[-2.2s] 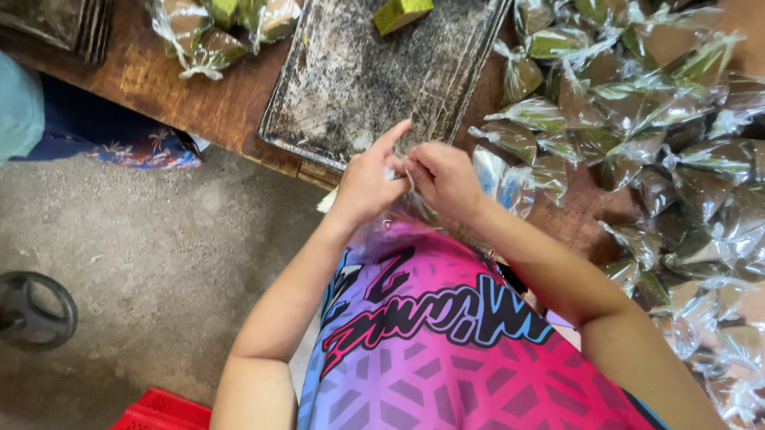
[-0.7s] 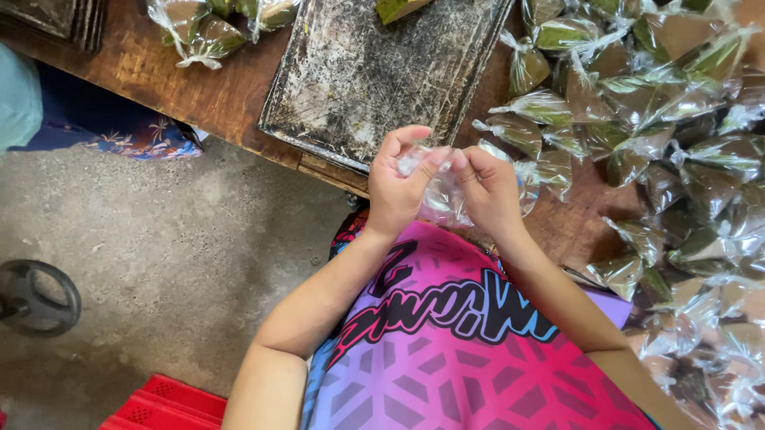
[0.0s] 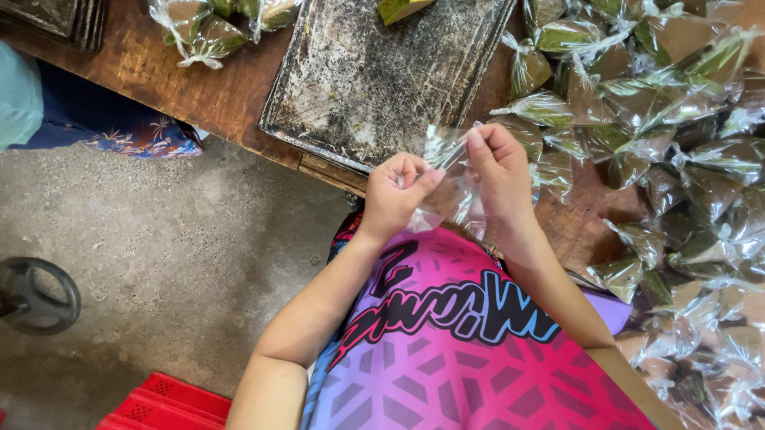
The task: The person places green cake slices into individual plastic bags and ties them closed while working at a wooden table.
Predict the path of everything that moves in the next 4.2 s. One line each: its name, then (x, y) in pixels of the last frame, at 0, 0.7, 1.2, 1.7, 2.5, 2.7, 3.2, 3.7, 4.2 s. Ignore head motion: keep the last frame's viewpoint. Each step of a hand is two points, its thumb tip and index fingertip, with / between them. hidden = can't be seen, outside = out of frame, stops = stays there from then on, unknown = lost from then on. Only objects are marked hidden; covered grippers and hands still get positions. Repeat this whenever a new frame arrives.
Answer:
bunch of clear plastic bags: (416, 213) (405, 207) (348, 181) (310, 205) (317, 207) (355, 206) (300, 177) (344, 228) (376, 222)
clear plastic bag: (454, 173) (460, 202) (427, 153) (375, 143) (377, 160) (397, 150) (401, 150) (420, 199) (432, 197)
green cake slice: (403, 8) (403, 8) (403, 8) (403, 8) (412, 100) (417, 159) (402, 152) (428, 220) (433, 204)
left hand: (437, 174)/(408, 186) (429, 197)/(429, 160) (412, 155)/(395, 163) (354, 162)/(360, 130) (364, 176)/(366, 144) (385, 166)/(389, 134) (390, 167)/(383, 130) (396, 216)/(413, 174) (413, 181)/(411, 192)
right hand: (469, 140)/(464, 146) (444, 164)/(437, 154) (448, 145)/(447, 141) (407, 128)/(397, 108) (418, 100)/(432, 88) (428, 154)/(439, 146) (412, 187)/(430, 175) (425, 177)/(423, 167) (443, 176)/(435, 177)

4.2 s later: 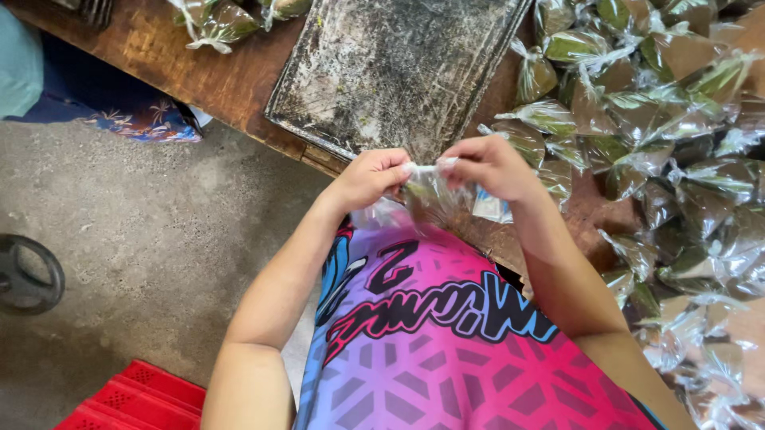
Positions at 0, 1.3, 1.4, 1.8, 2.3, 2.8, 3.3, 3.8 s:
bunch of clear plastic bags: (378, 215) (390, 225) (390, 228) (355, 172) (421, 168) (393, 179) (405, 197) (407, 195)
clear plastic bag: (435, 193) (418, 195) (423, 198) (434, 208) hidden hidden hidden hidden
green cake slice: (435, 201) hidden hidden (433, 218) hidden hidden hidden hidden
clear plastic bag: hidden hidden hidden hidden (438, 191) (437, 180) (459, 190) (463, 196)
left hand: (417, 176)/(414, 187) (412, 175)/(411, 170) (425, 191)/(418, 184) (430, 185)/(429, 179) (436, 163)/(419, 152) (413, 152)/(395, 174) (435, 197)/(434, 183) (450, 197)/(437, 158)
right hand: (446, 174)/(438, 174) (416, 175)/(417, 168) (416, 178)/(423, 174) (447, 168)/(445, 173) (440, 176)/(441, 173) (466, 138)/(456, 150) (460, 158)/(457, 150) (453, 162)/(451, 156)

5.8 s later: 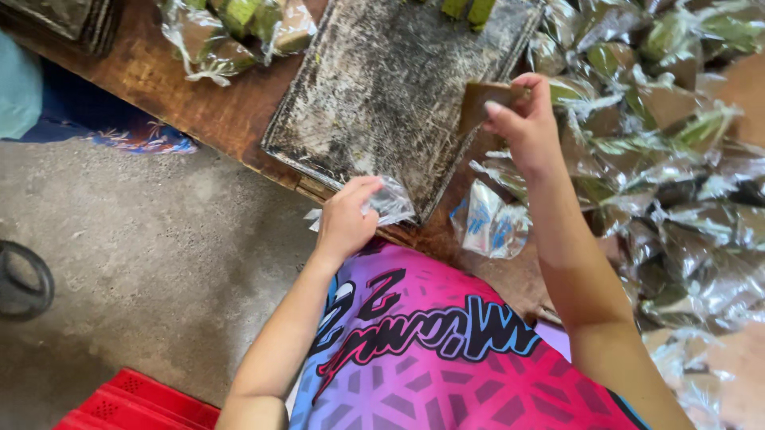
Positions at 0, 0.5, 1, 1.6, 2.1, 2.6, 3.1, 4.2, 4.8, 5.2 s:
bunch of clear plastic bags: (320, 219) (385, 257) (340, 226) (317, 218) (379, 278) (367, 277) (369, 267) (420, 241) (404, 267) (333, 258)
clear plastic bag: (390, 201) (417, 209) (419, 212) (433, 213) (448, 222) (432, 262) (413, 236) hidden hidden hidden
green cake slice: (488, 105) (434, 217) (416, 224) (435, 226) (448, 232) (432, 273) hidden hidden hidden hidden
clear plastic bag: hidden hidden hidden hidden hidden hidden hidden (430, 263) (444, 241) (447, 260)
left hand: (369, 208)/(380, 182) (409, 214)/(422, 177) (405, 231)/(424, 194) (412, 230)/(412, 224) (415, 231)/(419, 237) (425, 237)/(434, 221) (408, 217)/(411, 211) (434, 236)/(421, 216) (421, 225)/(396, 230) (425, 256)/(422, 228)
right hand: (493, 104)/(517, 81) (432, 233)/(444, 206) (420, 241)/(428, 226) (444, 200)/(444, 192) (461, 230)/(452, 229) (416, 248)/(419, 241) (415, 215)/(413, 209) (431, 234)/(435, 226) (463, 208)/(453, 216) (450, 231)/(442, 228)

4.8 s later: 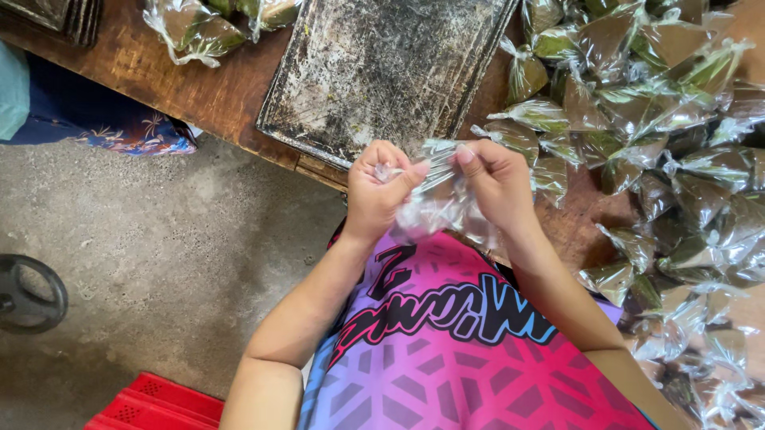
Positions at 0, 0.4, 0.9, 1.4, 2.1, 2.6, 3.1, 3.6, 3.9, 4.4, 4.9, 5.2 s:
bunch of clear plastic bags: (409, 213) (337, 210) (345, 200) (307, 187) (324, 188) (311, 183) (337, 202) (362, 222) (379, 217) (323, 190) (394, 204) (329, 205)
clear plastic bag: (447, 185) (451, 205) (429, 166) (400, 143) (395, 140) (412, 154) (426, 174) (419, 136) (410, 189) (412, 182) (433, 199) (446, 191)
green cake slice: hidden hidden hidden outside (439, 43) (410, 161) (427, 187) (417, 124) (409, 192) (423, 199) (435, 205) (444, 197)
left hand: (423, 169)/(399, 176) (429, 202)/(424, 176) (423, 171)/(411, 172) (377, 157)/(389, 142) (377, 146)/(384, 111) (391, 163)/(404, 130) (398, 186)/(409, 159) (406, 176)/(405, 176) (408, 167)/(412, 179) (407, 174)/(408, 140) (427, 191)/(418, 181) (427, 183)/(421, 180)
right hand: (465, 151)/(455, 163) (453, 174)/(445, 174) (437, 173)/(430, 167) (426, 111)/(421, 87) (450, 66)/(453, 21) (420, 195)/(430, 158) (426, 150)/(427, 143) (446, 170)/(438, 170) (445, 176)/(437, 176) (407, 156)/(405, 156) (419, 177)/(419, 176) (444, 142)/(435, 152)

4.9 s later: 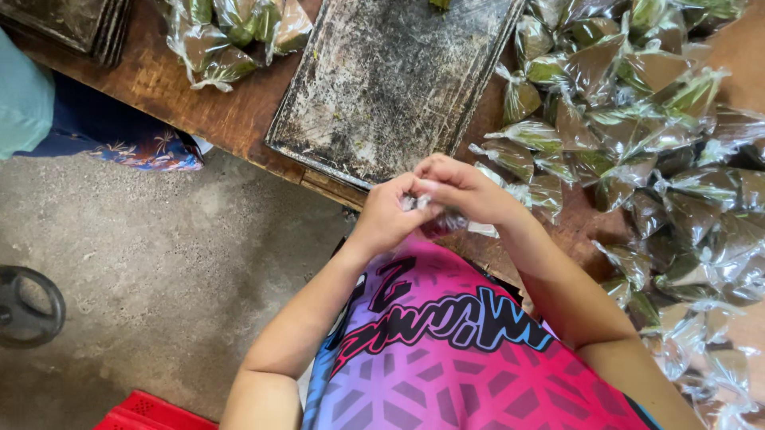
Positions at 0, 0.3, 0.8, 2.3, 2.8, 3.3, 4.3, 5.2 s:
bunch of clear plastic bags: (400, 221) (337, 221) (402, 182) (305, 199) (364, 220) (342, 206) (373, 252) (329, 248)
clear plastic bag: hidden hidden (428, 201) (361, 145) (398, 167) (415, 172) (450, 180) (408, 228)
green cake slice: (440, 4) (440, 4) (440, 4) (440, 4) (432, 57) (419, 181) (461, 169) (413, 233)
left hand: (432, 210)/(424, 200) (433, 202)/(427, 198) (420, 169)/(406, 150) (344, 162)/(347, 136) (382, 176)/(388, 143) (399, 183)/(412, 148) (409, 190)/(410, 199) (400, 206)/(399, 156)
right hand: (425, 196)/(425, 195) (448, 163)/(439, 173) (434, 168)/(433, 173) (424, 57)/(438, 26) (434, 47)/(435, 21) (426, 190)/(410, 163) (436, 179)/(427, 177) (396, 194)/(395, 193)

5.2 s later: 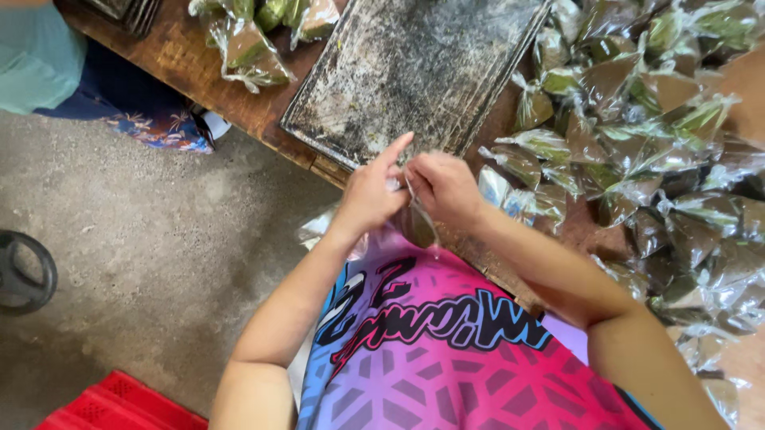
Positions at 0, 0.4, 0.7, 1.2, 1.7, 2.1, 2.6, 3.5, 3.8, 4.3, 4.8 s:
bunch of clear plastic bags: (335, 231) (368, 242) (346, 185) (416, 179) (413, 206) (381, 240) (345, 172) (339, 171) (357, 180) (369, 224) (377, 233)
clear plastic bag: (416, 217) (409, 197) (430, 223) hidden hidden hidden hidden hidden hidden hidden hidden
clear plastic bag: hidden hidden hidden (433, 203) (446, 177) (449, 184) (432, 154) (394, 122) (420, 154) (434, 187) (437, 200)
green cake slice: hidden hidden hidden hidden hidden hidden hidden (424, 18) (426, 146) (438, 201) (438, 203)
left hand: (409, 194)/(413, 143) (419, 190)/(413, 185) (435, 194)/(430, 193) (430, 155)/(412, 154) (436, 173)/(406, 183) (432, 185)/(431, 185) (410, 137)/(403, 142) (384, 134)/(389, 104) (407, 152)/(431, 114) (416, 197)/(410, 180) (416, 179)/(409, 191)
right hand: (406, 182)/(406, 180) (413, 181)/(415, 176) (428, 185)/(422, 186) (440, 185)/(446, 161) (467, 151)/(463, 160) (457, 158)/(454, 146) (467, 153)/(465, 149) (418, 39)/(421, 5) (430, 166)/(422, 122) (447, 174)/(464, 174) (443, 180)/(436, 182)

